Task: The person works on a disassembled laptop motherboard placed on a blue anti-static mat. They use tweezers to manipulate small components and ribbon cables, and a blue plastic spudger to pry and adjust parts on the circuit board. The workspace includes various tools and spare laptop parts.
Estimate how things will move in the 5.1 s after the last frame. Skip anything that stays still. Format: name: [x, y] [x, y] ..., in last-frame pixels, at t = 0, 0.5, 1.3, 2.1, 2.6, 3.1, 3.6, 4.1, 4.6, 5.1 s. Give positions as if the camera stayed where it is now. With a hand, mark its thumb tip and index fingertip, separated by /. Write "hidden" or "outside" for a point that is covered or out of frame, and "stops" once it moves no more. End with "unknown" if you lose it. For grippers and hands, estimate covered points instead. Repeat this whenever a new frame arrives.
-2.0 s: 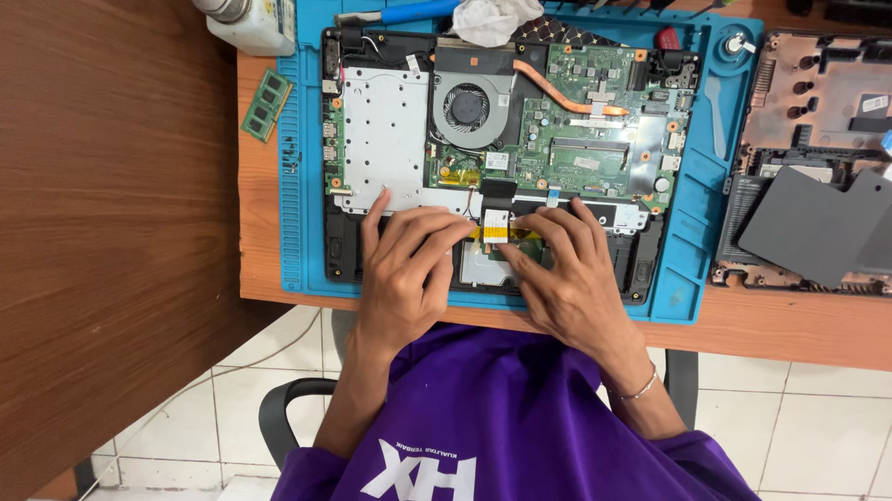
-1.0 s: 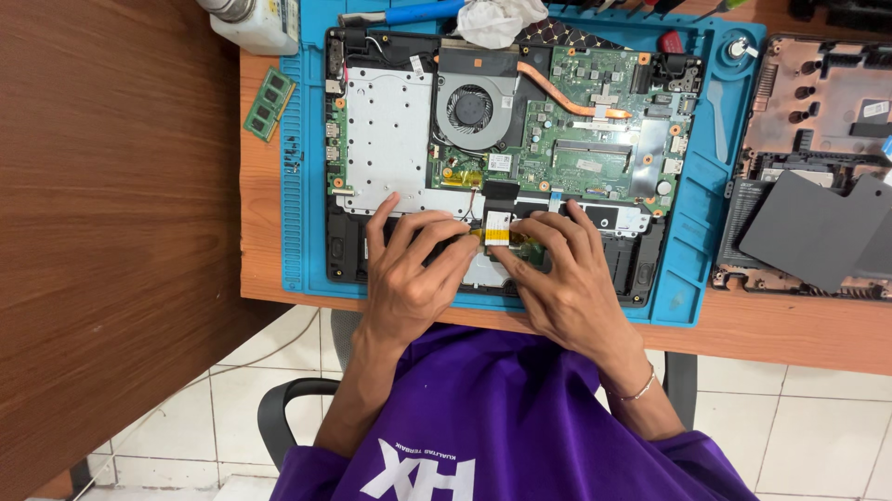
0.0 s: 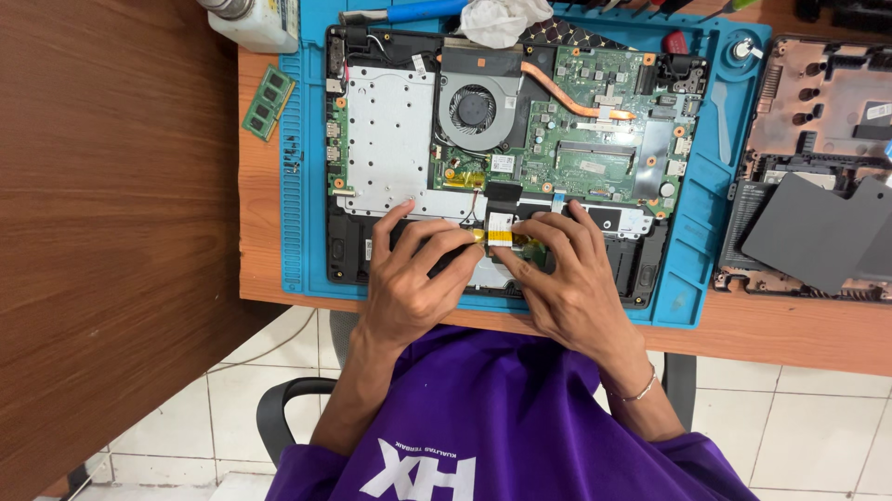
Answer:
left hand: [471, 257]/[478, 249] [470, 259]/[475, 251] [476, 258]/[477, 250] [474, 258]/[477, 250] [475, 258]/[476, 249] [474, 258]/[474, 247] [465, 268]/[473, 250] [470, 266]/[473, 244] [474, 290]/[474, 261] [459, 244]/[448, 218]

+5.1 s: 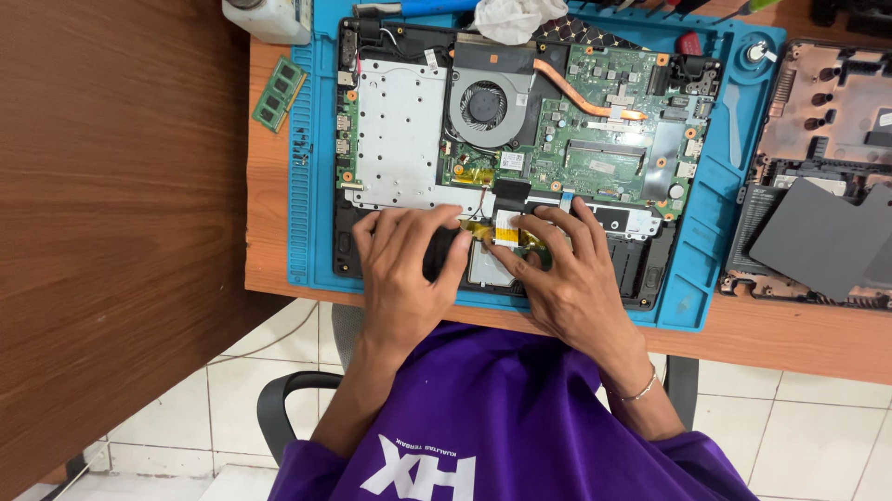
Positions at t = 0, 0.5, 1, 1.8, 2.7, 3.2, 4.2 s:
left hand: [467, 237]/[457, 211] [472, 224]/[468, 201] [446, 221]/[443, 214] [475, 223]/[460, 239] [470, 225]/[458, 237] [471, 229]/[459, 236] [470, 228]/[450, 243]
right hand: [529, 262]/[490, 242] [532, 260]/[485, 244] [527, 263]/[482, 247] [527, 262]/[481, 244] [522, 267]/[499, 241] [524, 271]/[497, 236] [510, 295]/[485, 232]

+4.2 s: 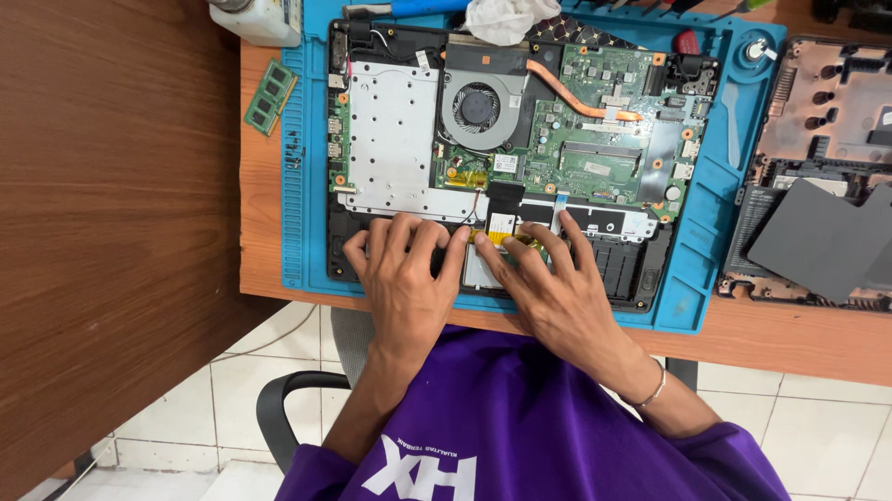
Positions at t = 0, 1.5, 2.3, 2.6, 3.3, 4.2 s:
left hand: [465, 232]/[445, 247] [442, 269]/[446, 242] [473, 274]/[472, 235] [478, 276]/[478, 235] [500, 285]/[498, 239] [511, 291]/[510, 246]
right hand: [507, 299]/[481, 236] [509, 289]/[478, 240] [511, 300]/[484, 242] [520, 287]/[490, 249] [532, 287]/[508, 252] [548, 286]/[532, 252]

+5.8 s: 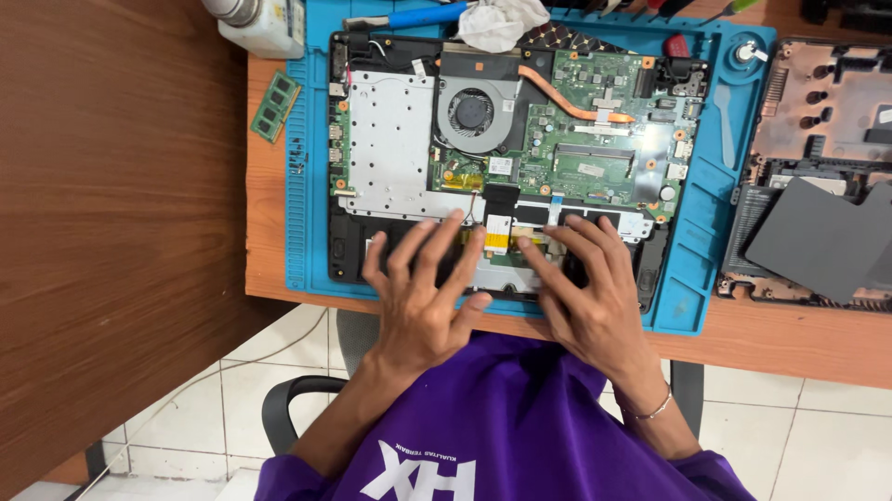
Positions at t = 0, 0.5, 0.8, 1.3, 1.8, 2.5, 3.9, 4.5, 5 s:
left hand: [489, 292]/[481, 235] [464, 280]/[464, 236] [453, 275]/[455, 236] [494, 235]/[491, 188] [482, 205]/[479, 182] [483, 204]/[481, 183] [492, 212]/[486, 204] [492, 201]/[483, 201] [480, 202]/[475, 198]
right hand: [546, 287]/[524, 244] [527, 281]/[515, 241] [530, 281]/[519, 240] [525, 244]/[529, 196] [520, 201]/[526, 180] [516, 204]/[524, 191] [519, 212]/[523, 204] [521, 211]/[538, 176] [529, 208]/[546, 180]

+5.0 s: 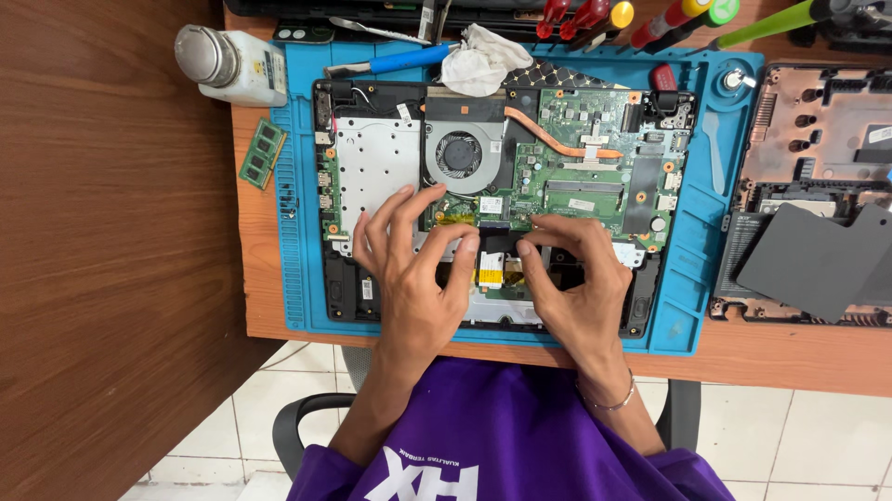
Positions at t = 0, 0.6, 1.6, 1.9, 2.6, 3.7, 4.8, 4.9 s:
right hand: [524, 245]/[540, 218] [522, 242]/[533, 226] [516, 246]/[524, 233] [513, 238]/[519, 230] [511, 236]/[520, 229] [513, 246]/[506, 226] stops

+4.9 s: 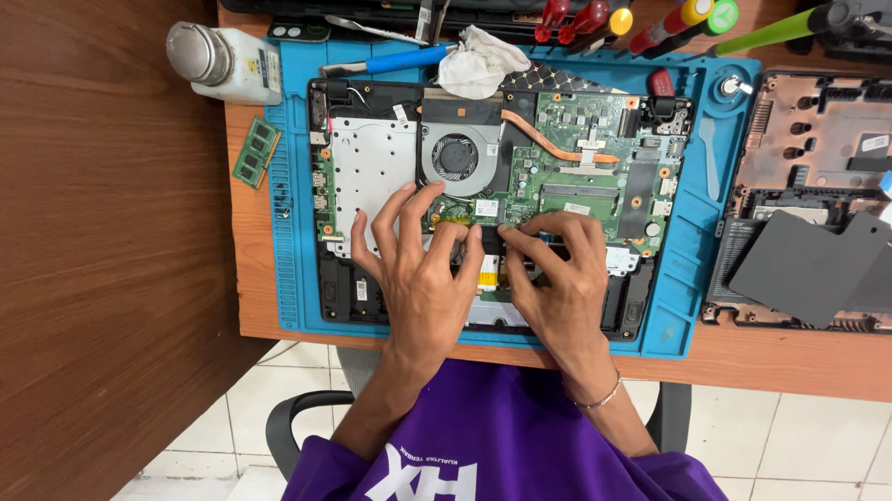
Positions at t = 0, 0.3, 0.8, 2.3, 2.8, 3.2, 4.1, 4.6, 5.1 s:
left hand: [478, 233]/[464, 243] [478, 233]/[463, 242] [479, 233]/[464, 242] [466, 250]/[468, 236] [468, 248]/[473, 236] [472, 248]/[475, 233] [456, 241]/[468, 230] stops

